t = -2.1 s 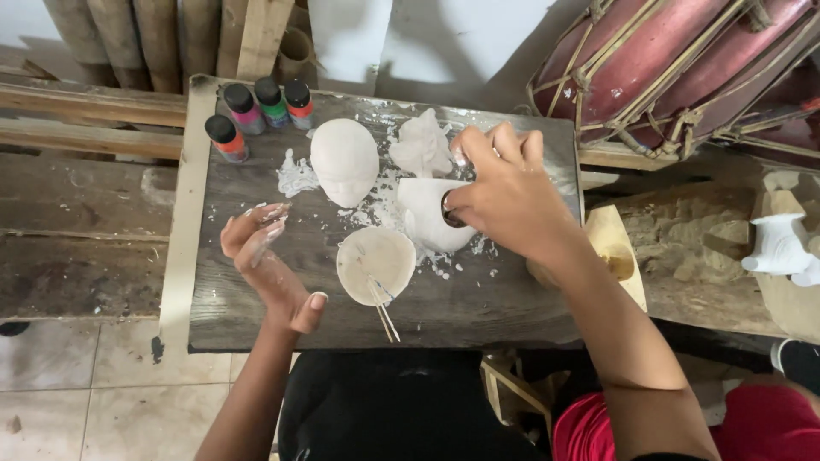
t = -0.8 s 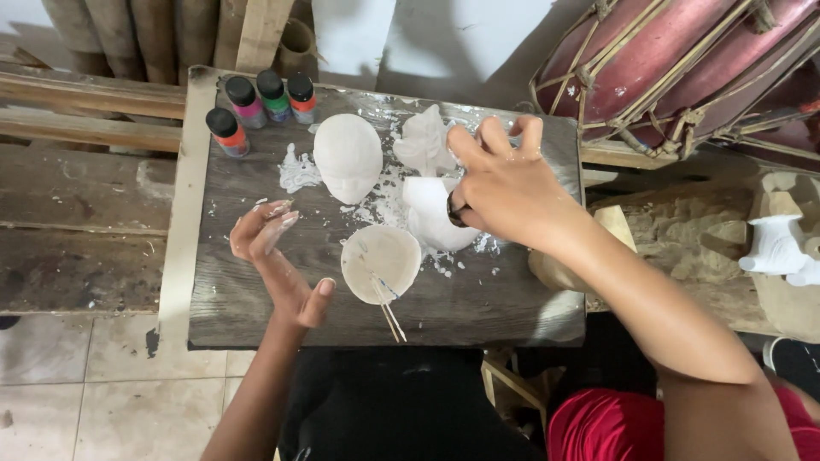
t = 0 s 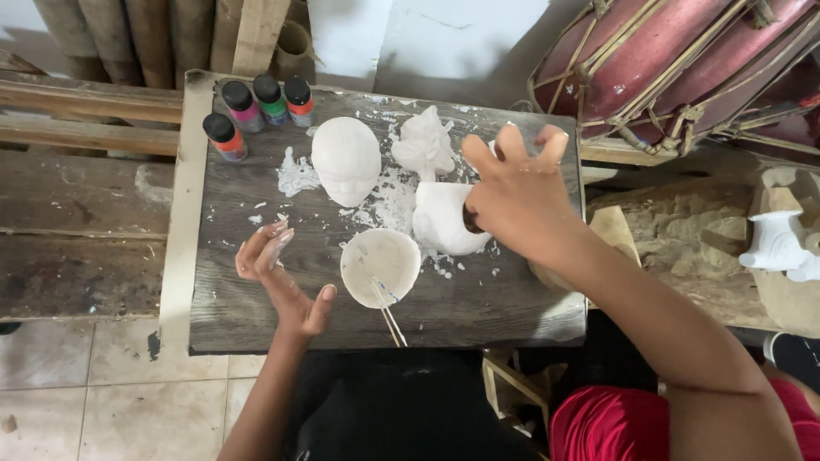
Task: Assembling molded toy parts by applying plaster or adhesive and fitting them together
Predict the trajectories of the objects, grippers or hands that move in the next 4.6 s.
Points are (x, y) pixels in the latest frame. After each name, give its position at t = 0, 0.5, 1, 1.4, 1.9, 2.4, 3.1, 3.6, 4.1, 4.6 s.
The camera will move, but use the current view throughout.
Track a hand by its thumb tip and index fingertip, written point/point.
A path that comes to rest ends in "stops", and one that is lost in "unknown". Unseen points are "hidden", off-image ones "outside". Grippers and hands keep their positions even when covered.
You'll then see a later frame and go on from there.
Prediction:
white-coated puppet torso: (448, 215) (516, 185) (608, 150) (596, 147) (591, 153) (587, 157) (582, 152) (586, 153) stops
left hand: (339, 289)/(292, 236) (322, 281)/(271, 234) (329, 273)/(282, 226) (328, 269)/(283, 226) (337, 275)/(293, 227) (357, 283)/(306, 228) (344, 272)/(320, 235) (340, 274)/(316, 234) (338, 252)/(290, 248) (352, 263)/(327, 269)
right hand: (488, 203)/(492, 213) (557, 197)/(560, 179) (651, 149)/(640, 142) (627, 147)/(623, 152) (625, 155)/(616, 164) (616, 155)/(609, 152) (607, 155)/(610, 161) (609, 144)/(610, 148) (594, 220)/(599, 236) (465, 260)/(480, 252)

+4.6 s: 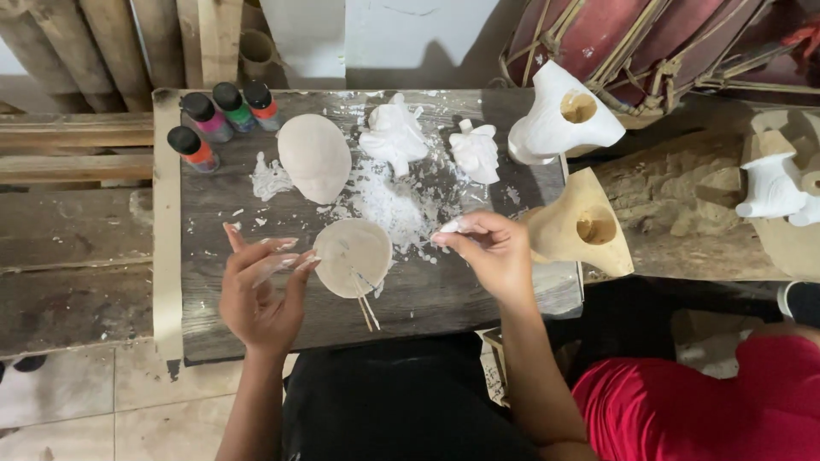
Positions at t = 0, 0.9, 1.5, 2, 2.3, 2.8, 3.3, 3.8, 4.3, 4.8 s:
plastic cup of white plaster: (351, 257) (351, 257) (351, 257) (351, 257) (351, 257) (351, 257) (351, 257) (350, 251) (352, 207) (342, 208)
left hand: (317, 253)/(290, 260) (334, 252)/(326, 236) (396, 216)/(398, 219) (390, 211)/(391, 215) (392, 209)/(385, 208) (358, 157)/(359, 152) (354, 128)/(359, 120) (355, 137)/(349, 140) (326, 119)/(325, 121) (288, 129)/(290, 122)
right hand: (437, 239)/(450, 230) (448, 228)/(451, 225) (435, 226)/(418, 215) (429, 228)/(415, 214) (417, 228)/(420, 219) (406, 188)/(404, 171) (394, 182)/(381, 164) (389, 256)/(398, 255) (383, 217)/(400, 218) (378, 235)/(385, 216)

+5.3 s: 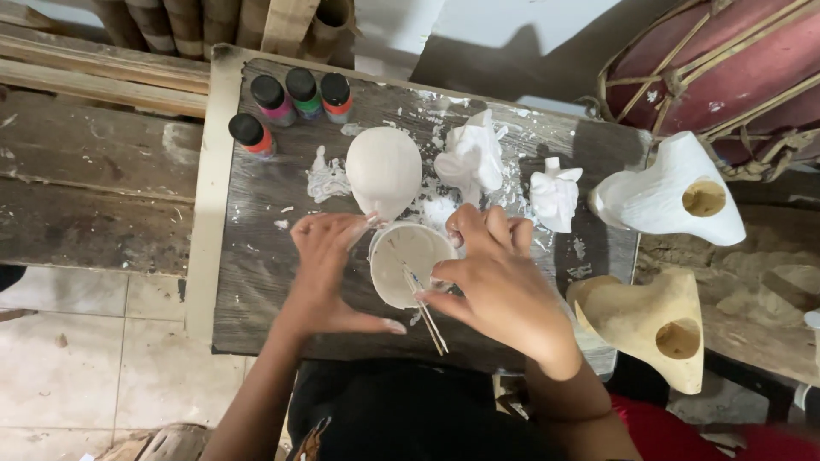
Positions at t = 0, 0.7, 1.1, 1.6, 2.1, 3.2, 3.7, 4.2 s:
plastic cup of white plaster: (413, 264) (412, 274) (408, 282) (407, 290) (417, 292) (408, 280) stops
thin blue plaster-covered paintbrush: (415, 282) (456, 269) (448, 278) (436, 305) (485, 293) (528, 206) (523, 212) (523, 213)
left hand: (404, 335)/(375, 221) (409, 292)/(366, 247) (394, 305)/(368, 273) (415, 313)/(368, 281) (420, 317)/(361, 253) (420, 315)/(342, 244) stops
right hand: (420, 302)/(443, 284) (477, 287)/(483, 275) (455, 296)/(454, 289) (441, 316)/(435, 321) (520, 310)/(525, 305) (568, 224)/(567, 226) (559, 229)/(556, 232) (557, 226)/(555, 229)

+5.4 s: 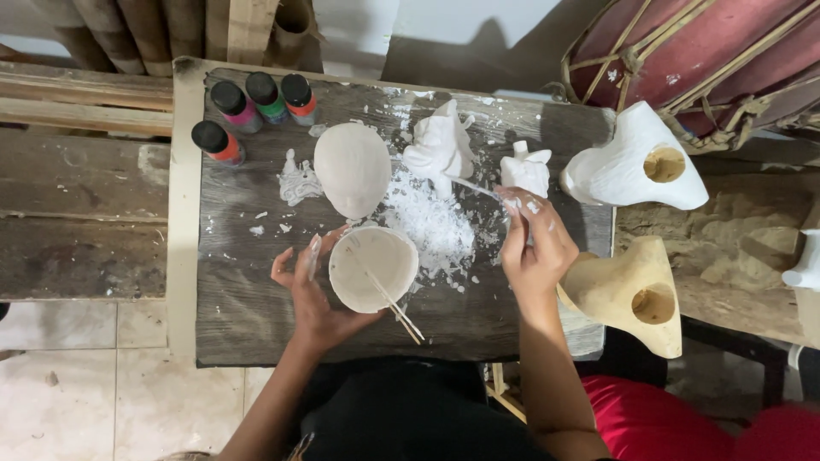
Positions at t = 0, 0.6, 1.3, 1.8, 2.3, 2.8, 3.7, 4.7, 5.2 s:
plastic cup of white plaster: (373, 269) (371, 269) (372, 269) (371, 270) (370, 271) (369, 270) (369, 270) (390, 284) (426, 303)
thin blue plaster-covered paintbrush: (486, 191) (491, 192) (491, 143) (487, 144) (483, 126) (487, 144) (506, 142) (566, 244) (449, 318)
left hand: (395, 299)/(315, 242) (395, 298)/(316, 240) (397, 295)/(320, 244) (396, 295)/(320, 245) (396, 296)/(321, 247) (396, 298)/(321, 248) (395, 298)/(324, 249) (400, 304)/(344, 276) (439, 327)/(403, 300)
right hand: (515, 198)/(506, 201) (519, 199)/(511, 203) (518, 145)/(514, 142) (514, 140)/(511, 143) (513, 121)/(511, 123) (517, 140)/(517, 140) (540, 140)/(542, 138) (633, 261)/(642, 260) (453, 318)/(442, 321)

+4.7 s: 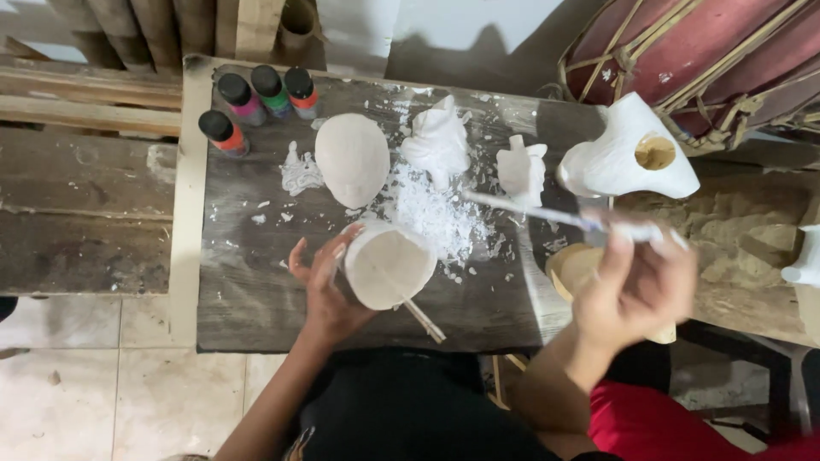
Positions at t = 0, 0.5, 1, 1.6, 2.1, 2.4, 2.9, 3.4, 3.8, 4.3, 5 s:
plastic cup of white plaster: (388, 265) (423, 282) (424, 277) (411, 251) (383, 255) (384, 260) (388, 263) (385, 266) (382, 263) stops
thin blue plaster-covered paintbrush: (557, 216) (445, 290) (472, 273) (531, 196) (492, 180) (488, 177) (485, 170) (468, 150) (473, 125) (476, 99) (478, 103)
left hand: (399, 287)/(344, 254) (437, 308)/(401, 276) (434, 305)/(381, 259) (425, 283)/(381, 228) (405, 284)/(321, 250) (403, 281)/(325, 252) (402, 294)/(349, 242) (400, 293)/(345, 245) (401, 285)/(331, 257) (402, 288)/(330, 250) (399, 292)/(326, 255)
right hand: (622, 230)/(630, 228) (448, 289)/(438, 293) (503, 279)/(496, 278) (581, 205)/(589, 203) (516, 188)/(513, 189) (508, 183)/(501, 185) (508, 176)/(498, 174) (503, 157)/(493, 157) (506, 122)/(501, 124) (507, 89)/(504, 90) (509, 89)/(508, 89)

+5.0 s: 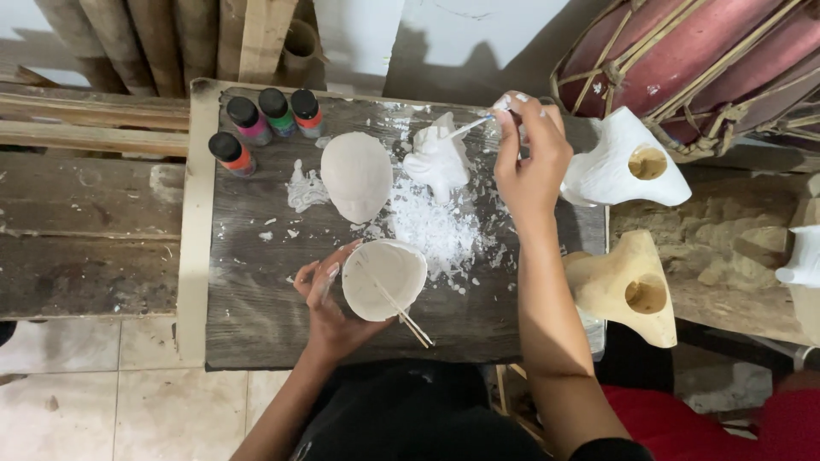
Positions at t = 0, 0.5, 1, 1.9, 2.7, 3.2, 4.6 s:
plastic cup of white plaster: (383, 279) (385, 280) (385, 280) (385, 283) (389, 275) (406, 293) (410, 268)
thin blue plaster-covered paintbrush: (477, 123) (487, 111) (488, 101) (504, 162) (515, 215) (437, 284) (536, 213)
left hand: (405, 305)/(335, 271) (407, 306)/(340, 270) (405, 305)/(340, 271) (408, 306)/(343, 273) (405, 309)/(362, 248) (420, 320)/(359, 285) (433, 300)/(354, 278)
right hand: (506, 109)/(504, 109) (512, 99)/(510, 96) (513, 89)/(514, 86) (535, 160)/(531, 158) (556, 205)/(574, 202) (447, 291)/(443, 293) (579, 211)/(597, 210)

